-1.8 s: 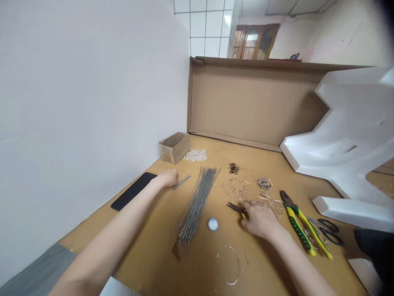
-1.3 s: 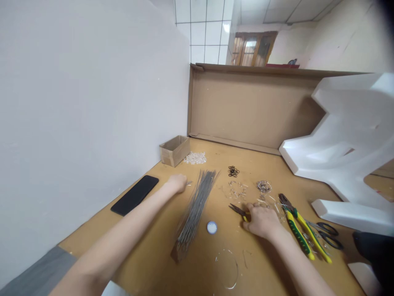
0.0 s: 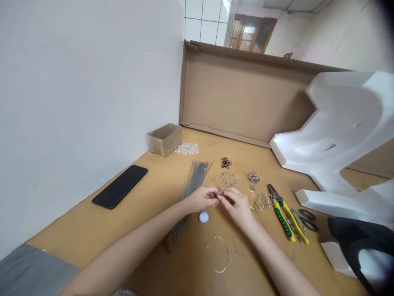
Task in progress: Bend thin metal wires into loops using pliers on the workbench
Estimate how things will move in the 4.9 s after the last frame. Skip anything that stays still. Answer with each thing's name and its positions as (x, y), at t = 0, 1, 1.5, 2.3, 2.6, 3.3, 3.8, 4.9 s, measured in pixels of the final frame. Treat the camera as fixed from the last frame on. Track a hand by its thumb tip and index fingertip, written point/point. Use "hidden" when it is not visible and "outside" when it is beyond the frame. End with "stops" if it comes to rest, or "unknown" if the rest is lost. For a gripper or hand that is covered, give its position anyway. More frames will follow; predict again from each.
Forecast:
small yellow-handled needle-nose pliers: hidden (240, 213) (240, 213) (240, 213) (240, 213) (240, 213) (240, 213) (241, 185)
flat silver metal strip: (219, 194) (222, 196) (223, 197) (221, 197) (220, 197) (225, 204) (224, 194) (215, 184)
left hand: (220, 203)/(218, 203) (216, 204)/(216, 209) (223, 202)/(221, 209) (221, 205)/(219, 208) (220, 208)/(218, 214) (225, 205)/(232, 208) (224, 198)/(225, 205) (215, 187)/(222, 189)
right hand: (220, 196)/(218, 198) (219, 198)/(218, 199) (225, 191)/(225, 201) (221, 198)/(221, 200) (221, 197)/(219, 203) (227, 197)/(225, 205) (233, 195)/(228, 187) (238, 189)/(233, 186)

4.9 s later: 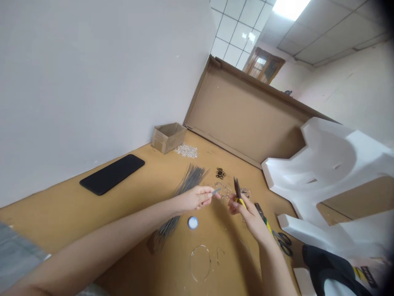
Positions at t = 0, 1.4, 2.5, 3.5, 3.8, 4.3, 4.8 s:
small yellow-handled needle-nose pliers: (240, 198) (228, 200) (229, 200) (239, 198) (239, 200) (235, 204) (250, 196)
flat silver metal strip: (215, 192) (213, 197) (216, 198) (221, 205) (221, 211) (213, 222) (211, 201)
left hand: (215, 195)/(220, 199) (215, 199)/(220, 201) (216, 199)/(221, 201) (220, 208)/(218, 216) (223, 211)/(220, 222) (223, 221)/(220, 224) (215, 203)/(210, 211)
right hand: (235, 202)/(230, 198) (228, 205)/(221, 198) (225, 201)/(226, 205) (225, 205)/(222, 203) (227, 206)/(225, 207) (225, 211)/(223, 211) (237, 197)/(233, 193)

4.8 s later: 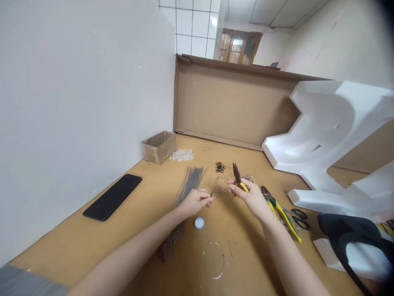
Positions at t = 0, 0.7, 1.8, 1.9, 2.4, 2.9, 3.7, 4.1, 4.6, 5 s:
small yellow-handled needle-nose pliers: (241, 183) (223, 194) (225, 189) (232, 184) (226, 191) (227, 193) (228, 194) (226, 193) (223, 195) (223, 196)
flat silver metal strip: (211, 197) (213, 222) (215, 196) (215, 191) (211, 189) (212, 192) hidden hidden (212, 193) (213, 194)
left hand: (214, 198)/(212, 207) (219, 213)/(219, 218) (216, 198)/(219, 207) (214, 195)/(217, 205) (212, 192)/(215, 199) (214, 194)/(219, 196) (213, 198)/(220, 193) (212, 196)/(219, 190) (209, 197)/(215, 194) (209, 199)/(214, 195)
right hand: (230, 186)/(228, 183) (216, 204)/(213, 203) (219, 193)/(218, 193) (224, 190)/(221, 188) (222, 196)/(217, 195) (224, 197)/(219, 193) (230, 197)/(224, 193) (228, 196)/(226, 196) (224, 200)/(222, 204) (220, 197)/(222, 200)

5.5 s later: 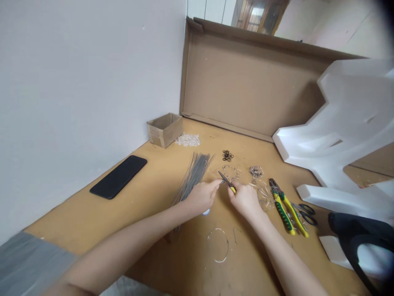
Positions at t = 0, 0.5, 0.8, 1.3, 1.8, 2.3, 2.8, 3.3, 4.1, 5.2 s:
small yellow-handled needle-nose pliers: (230, 186) (232, 186) (232, 187) (232, 189) (232, 189) (240, 182) (238, 185) (238, 185) (230, 190) (232, 184)
flat silver metal strip: (222, 184) (221, 185) (222, 186) (223, 188) (223, 189) (222, 185) (223, 193) (224, 196) hidden (221, 189)
left hand: (217, 187)/(222, 183) (222, 188)/(229, 189) (221, 190)/(227, 192) (221, 193)/(227, 196) (222, 193)/(226, 196) (220, 188)/(225, 191) (223, 195)/(227, 202) (227, 197)/(230, 205) (223, 198)/(222, 204) (222, 194)/(222, 199)
right hand: (230, 188)/(230, 191) (227, 190)/(228, 193) (228, 192)/(227, 194) (227, 193)/(227, 197) (227, 193)/(228, 197) (231, 185)/(228, 181) (226, 190)/(225, 192) (228, 192)/(228, 194) (225, 194)/(220, 188) (225, 190)/(224, 190)

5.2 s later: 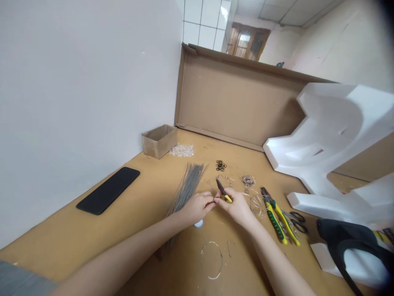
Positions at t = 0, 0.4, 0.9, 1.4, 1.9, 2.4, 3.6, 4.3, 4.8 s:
small yellow-handled needle-nose pliers: (225, 194) (225, 192) (227, 192) (233, 189) (228, 189) (226, 190) (223, 201) (227, 205) (224, 204)
large green and yellow pliers: (275, 212) (275, 212) (275, 212) (275, 212) (275, 212) (275, 212) hidden outside (233, 288)
flat silver metal strip: (214, 200) (215, 200) (214, 199) (210, 196) stops
left hand: (215, 204)/(215, 210) (215, 204)/(214, 211) (215, 204)/(214, 210) (214, 193)/(214, 198) (212, 192)/(213, 196) stops
right hand: (217, 200)/(217, 200) (219, 198)/(218, 198) (218, 198)/(218, 198) (235, 181)/(225, 185) (226, 195)/(224, 185) (225, 196)/(222, 189) (223, 203)/(222, 198) (230, 203)/(226, 196) outside/(257, 275)

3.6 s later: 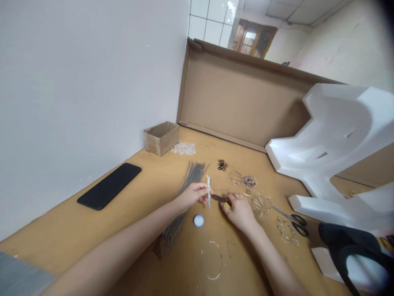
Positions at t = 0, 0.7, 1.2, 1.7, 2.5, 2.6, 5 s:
large green and yellow pliers: hidden outside (233, 290) (238, 266) (245, 231) (245, 227) (238, 203)
flat silver metal strip: (209, 192) (210, 195) (210, 194) (209, 191) (209, 193) (209, 193) (220, 196)
left hand: (212, 189)/(213, 195) (214, 192)/(212, 197) (213, 190)/(213, 196) (214, 189)/(213, 196) (215, 189)/(214, 197) (215, 190)/(214, 197) (218, 202)/(213, 209)
right hand: (224, 202)/(223, 198) (232, 203)/(228, 196) outside/(258, 277) unknown

